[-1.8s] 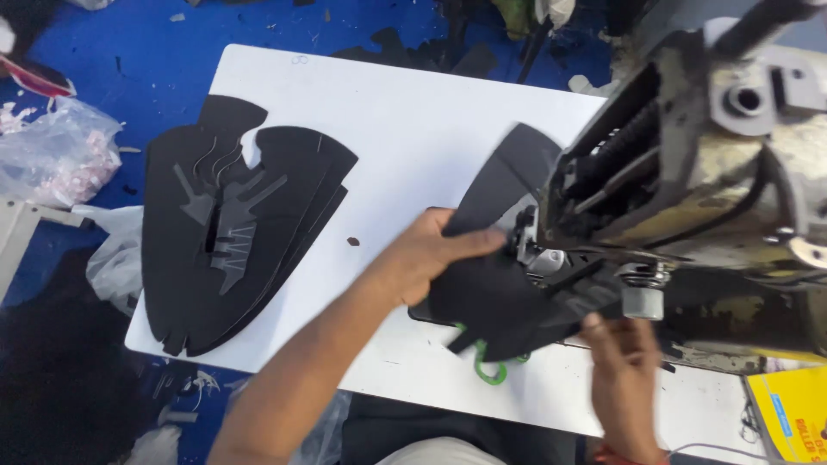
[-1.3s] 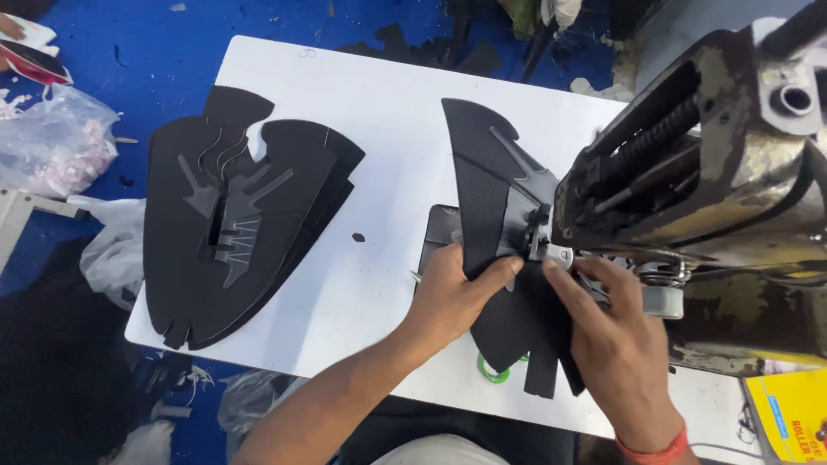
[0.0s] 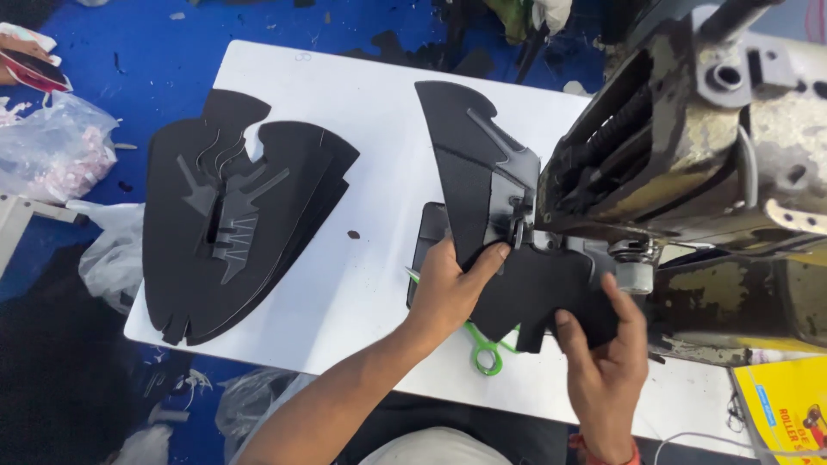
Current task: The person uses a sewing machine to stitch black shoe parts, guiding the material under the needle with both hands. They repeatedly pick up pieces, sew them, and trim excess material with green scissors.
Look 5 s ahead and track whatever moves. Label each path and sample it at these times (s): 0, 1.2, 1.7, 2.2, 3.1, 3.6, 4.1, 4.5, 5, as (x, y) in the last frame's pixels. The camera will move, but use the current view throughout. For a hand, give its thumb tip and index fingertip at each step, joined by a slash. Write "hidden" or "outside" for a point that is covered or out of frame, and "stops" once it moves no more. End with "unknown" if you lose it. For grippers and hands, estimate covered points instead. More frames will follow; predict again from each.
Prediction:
black shoe upper with grey trim: (510, 239) (486, 235) (494, 229) (521, 215) (520, 216) (520, 219) (532, 218) (529, 210) (474, 181)
left hand: (505, 247)/(504, 255) (514, 275)/(509, 276) (522, 270)/(508, 263) (503, 247)/(486, 176) (521, 264)/(520, 198) (521, 262)/(521, 196) (523, 255)/(532, 182) (510, 250)/(528, 201) (501, 242)/(489, 187)
right hand: (564, 318)/(605, 279) (599, 267)/(620, 260) (603, 273)/(617, 261) (556, 324)/(566, 302) (578, 310)/(585, 283) (575, 312)/(582, 283) (561, 312)/(575, 283) (569, 300)/(584, 271) (598, 249)/(604, 241)

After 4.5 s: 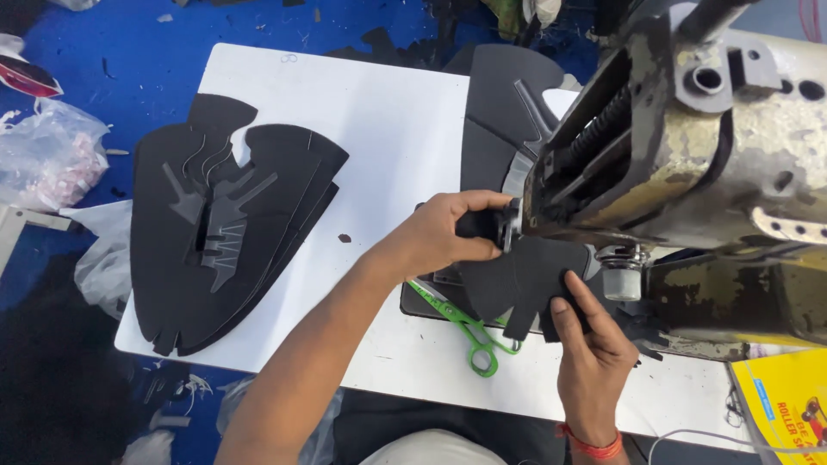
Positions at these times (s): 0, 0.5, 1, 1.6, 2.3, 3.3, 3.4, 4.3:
black shoe upper with grey trim: (517, 213) (462, 184) (463, 201) stops
black shoe upper with grey trim: (215, 238) (215, 238) (215, 238) (215, 238) (192, 252) (623, 441) (626, 458) (508, 414)
grey pronged overlay piece: hidden hidden hidden hidden (558, 374) hidden hidden (529, 429)
left hand: (497, 257)/(514, 206) (488, 248)/(474, 193) (456, 275)/(419, 215) (163, 246)/(119, 245) (171, 241)/(134, 233) outside outside (513, 439)/(504, 420)
right hand: (560, 305)/(574, 275) (590, 250)/(596, 241) (590, 277)/(599, 262) (624, 288)/(626, 266) (576, 388)/(585, 357) (644, 446)/(645, 433) (669, 456)/(673, 441) (530, 444)/(541, 397)

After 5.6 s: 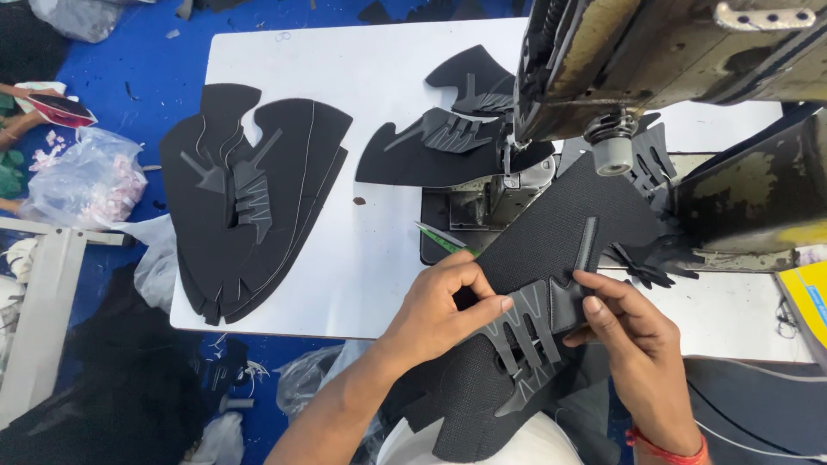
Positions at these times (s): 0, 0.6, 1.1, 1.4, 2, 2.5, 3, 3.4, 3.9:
black shoe upper with grey trim: (530, 316) (532, 315) (532, 314) (534, 313) (532, 312) (532, 313) (526, 308) (513, 289) (479, 257)
grey pronged overlay piece: (536, 313) (539, 311) (539, 310) (540, 307) (536, 315) (535, 317) (526, 314) (513, 291) (480, 250)
left hand: (508, 306)/(484, 311) (511, 306)/(487, 311) (509, 306)/(486, 313) (509, 308)/(485, 311) (524, 307)/(522, 265) (525, 314)/(523, 271) (517, 306)/(522, 272) (504, 272)/(506, 251) (475, 227)/(471, 218)
right hand: (590, 301)/(577, 276) (567, 328)/(578, 275) (555, 330)/(559, 306) (555, 333)/(551, 307) (558, 338)/(557, 314) (555, 340)/(552, 314) (555, 336)/(561, 322) (534, 316)/(534, 290) (501, 278)/(508, 253)

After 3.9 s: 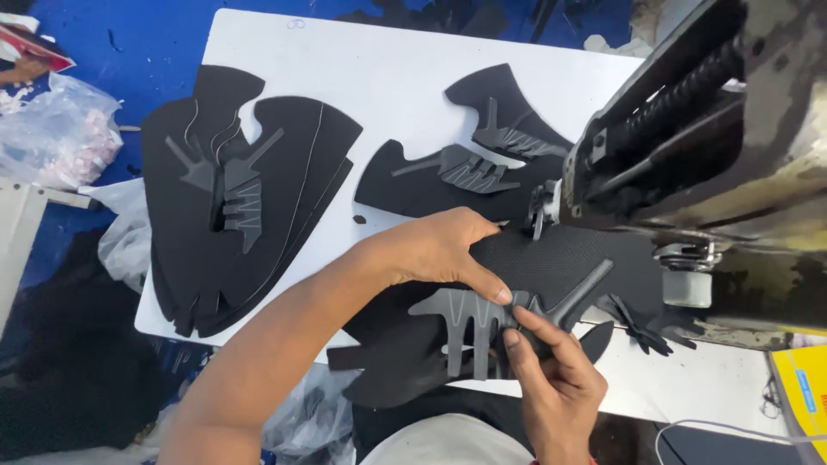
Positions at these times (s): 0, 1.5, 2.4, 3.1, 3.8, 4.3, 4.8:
black shoe upper with grey trim: (491, 310) (489, 270) (484, 273) (494, 270) (494, 261) (496, 251) (497, 244)
grey pronged overlay piece: (498, 313) (514, 247) (506, 251) (518, 249) (519, 243) (516, 220) (514, 213)
left hand: (502, 300)/(493, 279) (510, 263)/(503, 180) (507, 256)/(503, 184) (522, 272)/(499, 189) (525, 266)/(508, 181) (522, 254)/(511, 163) (520, 246)/(515, 144)
right hand: (513, 339)/(523, 313) (538, 287)/(541, 250) (536, 271)/(535, 266) (545, 285)/(554, 256) (549, 275)/(555, 244) (559, 255)/(563, 228) (558, 251)/(565, 227)

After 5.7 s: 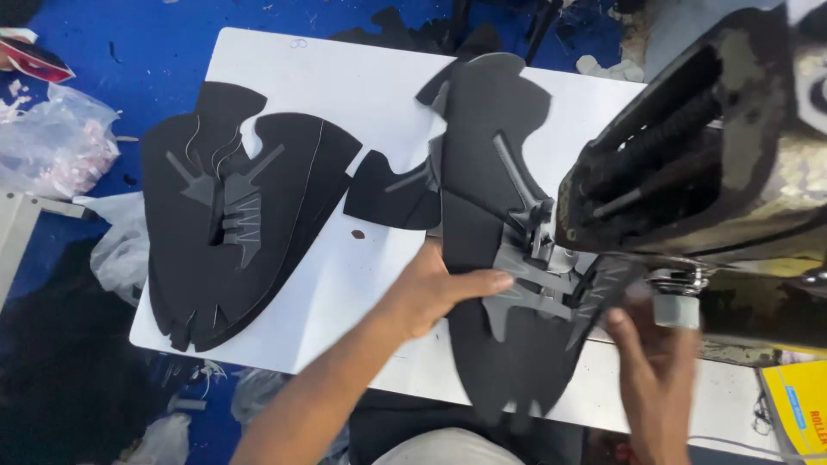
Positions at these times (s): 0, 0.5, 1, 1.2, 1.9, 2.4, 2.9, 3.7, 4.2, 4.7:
black shoe upper with grey trim: (413, 181) (413, 181) (413, 181) (413, 181) (413, 181) (375, 226) (381, 233) hidden hidden hidden
black shoe upper with grey trim: (510, 258) (496, 258) (494, 247) (492, 248) (501, 253) (498, 264) (498, 264) (509, 288) (500, 282) (508, 270)
grey pronged overlay piece: (523, 252) (515, 253) (515, 245) (517, 246) (525, 255) (523, 265) (523, 265) (519, 271) (519, 259) (524, 253)
green scissors: (483, 359) (483, 359) (483, 359) (483, 359) (483, 359) (485, 338) (481, 321) (481, 351) stops
left hand: (507, 292)/(508, 270) (500, 289)/(505, 279) (513, 284)/(515, 281) (514, 287)/(511, 291) (517, 285)/(511, 277) (434, 263)/(413, 221) (427, 260)/(428, 261) (514, 213)/(517, 181) (512, 265)/(495, 203) (502, 238)/(506, 179)
right hand: (615, 316)/(642, 303) (581, 310)/(543, 262) (589, 303)/(545, 251) (590, 302)/(545, 248) (550, 367)/(532, 349) (496, 387)/(520, 360) (458, 376)/(496, 350) outside/(439, 447) (598, 289)/(549, 250) (593, 293)/(546, 257)

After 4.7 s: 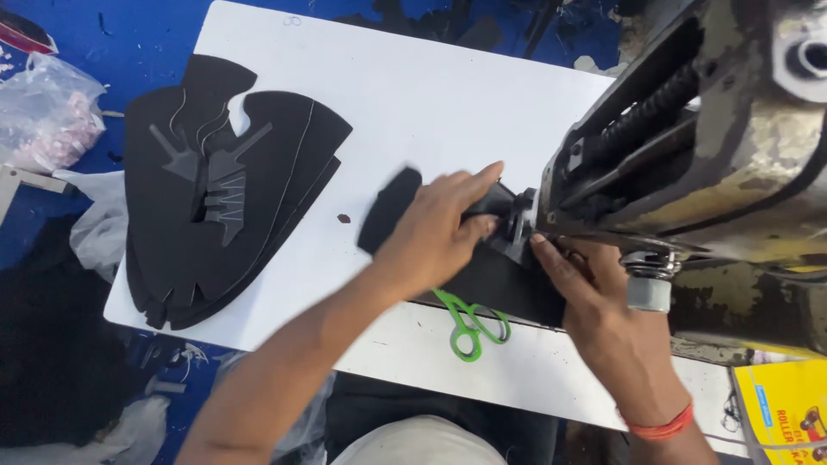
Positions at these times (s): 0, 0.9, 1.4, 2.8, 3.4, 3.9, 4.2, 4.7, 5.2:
black shoe upper with grey trim: (498, 252) (493, 278) (486, 255) (477, 257) (476, 257) (475, 254) (479, 251) (479, 262) (484, 264)
grey pronged overlay piece: (514, 235) (502, 251) (503, 245) (485, 247) (482, 247) (482, 243) (483, 234) (485, 238) (488, 241)
left hand: (494, 222)/(500, 163) (532, 159)/(531, 103) (493, 226)/(499, 162) (489, 249)/(495, 200) (487, 246)/(494, 198) (487, 245)/(494, 197) (503, 258)/(495, 201) (508, 262)/(497, 208) (508, 271)/(491, 202)
right hand: (580, 278)/(536, 241) (529, 306)/(516, 259) (545, 284)/(549, 274) (524, 275)/(518, 258) (518, 269)/(520, 257) (520, 262)/(520, 257) (516, 267)/(514, 255) (541, 291)/(533, 263) (540, 279)/(534, 253)

